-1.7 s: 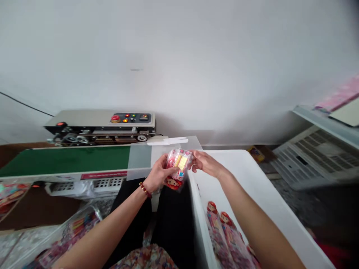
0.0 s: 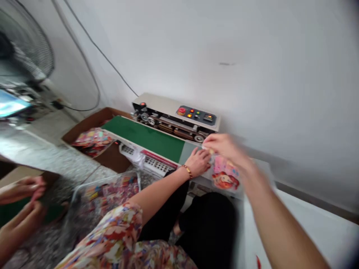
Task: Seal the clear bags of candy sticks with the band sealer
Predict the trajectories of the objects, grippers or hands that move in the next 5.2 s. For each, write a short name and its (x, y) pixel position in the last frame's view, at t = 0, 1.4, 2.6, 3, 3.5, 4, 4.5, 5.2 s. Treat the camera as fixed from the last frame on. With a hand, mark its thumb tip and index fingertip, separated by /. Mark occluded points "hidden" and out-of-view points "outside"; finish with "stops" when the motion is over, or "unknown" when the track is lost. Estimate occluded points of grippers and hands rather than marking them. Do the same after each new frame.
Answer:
clear bag of candy sticks: (206, 155) (182, 148) (115, 120) hidden hidden hidden hidden hidden
clear bag of candy sticks: hidden hidden (202, 158) (202, 159) (202, 158) (171, 148) (141, 133) hidden
clear bag of candy sticks: hidden hidden hidden hidden hidden (207, 165) (202, 158) (156, 140)
left hand: (208, 167)/(210, 159) (181, 153)/(185, 147) (201, 165)/(208, 155) (202, 165)/(208, 155) (201, 163)/(208, 154) (190, 156)/(196, 152) (199, 163)/(204, 156) (200, 159)/(204, 155)

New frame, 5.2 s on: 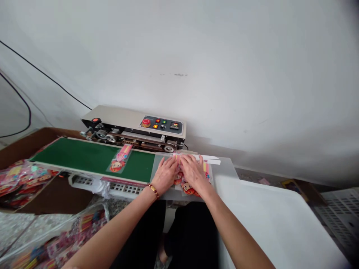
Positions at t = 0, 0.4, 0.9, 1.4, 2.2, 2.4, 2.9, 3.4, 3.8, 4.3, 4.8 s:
clear bag of candy sticks: (178, 170) (173, 169) (155, 164) (108, 155) (108, 155) hidden hidden hidden hidden hidden hidden
clear bag of candy sticks: hidden hidden hidden (176, 166) (111, 154) (111, 154) (111, 154) hidden hidden hidden hidden
clear bag of candy sticks: hidden hidden hidden hidden (175, 166) (167, 164) (121, 157) (121, 157) (121, 157) hidden hidden
clear bag of candy sticks: hidden hidden hidden hidden hidden hidden (175, 167) (147, 160) (112, 156) hidden hidden
clear bag of candy sticks: hidden hidden hidden hidden hidden hidden (207, 176) (179, 170) (177, 167) hidden hidden
left hand: (174, 168)/(177, 163) (172, 168)/(176, 161) (153, 164)/(157, 159) (177, 173)/(179, 161) (174, 172)/(179, 162) (167, 169)/(171, 157) (166, 168)/(170, 162) (149, 165)/(154, 158) (177, 172)/(182, 162) unknown
right hand: (182, 163)/(177, 160) (186, 173)/(182, 167) (181, 169)/(179, 163) (192, 167)/(189, 161) (194, 169)/(190, 162) (199, 175)/(196, 166) (181, 165)/(181, 159) (179, 168)/(179, 160) (203, 176)/(200, 169) outside/(275, 262) outside

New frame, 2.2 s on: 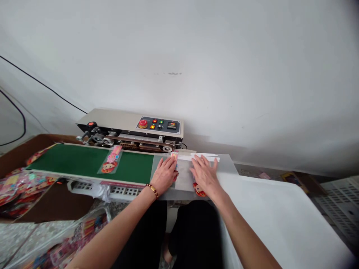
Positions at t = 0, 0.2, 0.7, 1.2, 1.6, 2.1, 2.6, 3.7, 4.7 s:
clear bag of candy sticks: (174, 167) (166, 165) (120, 160) (120, 160) (120, 160) hidden hidden hidden hidden
clear bag of candy sticks: hidden hidden (174, 167) (146, 162) (109, 159) hidden hidden hidden hidden
clear bag of candy sticks: hidden hidden (207, 174) (179, 169) (177, 167) hidden hidden hidden hidden
stack of candy stick bags: hidden hidden hidden hidden hidden outside outside (245, 231) (206, 171)
left hand: (174, 172)/(178, 162) (166, 170)/(170, 157) (166, 169)/(170, 162) (149, 166)/(153, 159) (177, 172)/(182, 162) unknown
right hand: (193, 168)/(190, 161) (199, 173)/(195, 165) (181, 165)/(180, 158) (179, 168)/(178, 160) (203, 174)/(200, 168) outside/(279, 256) outside (247, 243)/(248, 250) unknown

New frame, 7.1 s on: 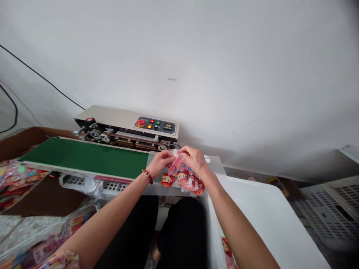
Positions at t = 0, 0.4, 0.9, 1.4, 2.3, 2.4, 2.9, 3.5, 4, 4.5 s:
clear bag of candy sticks: (169, 171) (163, 172) (167, 164) (155, 160) (76, 147) (76, 147) hidden hidden hidden hidden
clear bag of candy sticks: hidden hidden hidden (173, 167) (171, 168) (170, 168) (170, 168) (159, 163) (113, 156) (113, 156)
clear bag of candy sticks: hidden hidden hidden hidden hidden hidden hidden (181, 172) (173, 168) (172, 168)
left hand: (178, 157)/(173, 159) (174, 156)/(169, 158) (169, 167)/(173, 160) (156, 163)/(159, 156) (171, 171)/(174, 160) (172, 170)/(174, 160) (171, 171)/(174, 160) (157, 165)/(161, 159) (173, 174)/(176, 160) (172, 174)/(176, 161)
right hand: (181, 153)/(179, 154) (176, 155)/(178, 155) (178, 152)/(175, 149) (175, 166)/(175, 163) (173, 153)/(170, 156) (174, 153)/(170, 155) (175, 154)/(171, 156) (187, 169)/(184, 164) (178, 159)/(174, 158) (176, 152)/(171, 155)

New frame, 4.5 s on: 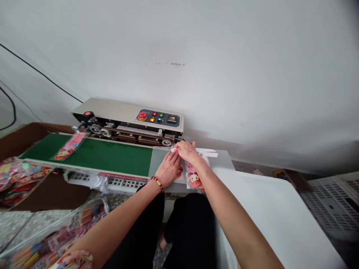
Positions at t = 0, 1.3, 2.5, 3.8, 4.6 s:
clear bag of candy sticks: (178, 164) (112, 152) hidden hidden hidden
clear bag of candy sticks: hidden (177, 161) (172, 171) (175, 166) (52, 142)
left hand: (178, 170)/(182, 156) (178, 168)/(182, 156) (174, 151)/(173, 151) (174, 162)/(177, 156) (178, 167)/(182, 155)
right hand: (181, 147)/(176, 150) (184, 153)/(180, 153) (179, 150)/(183, 150) (181, 147)/(180, 147) (187, 157)/(183, 154)

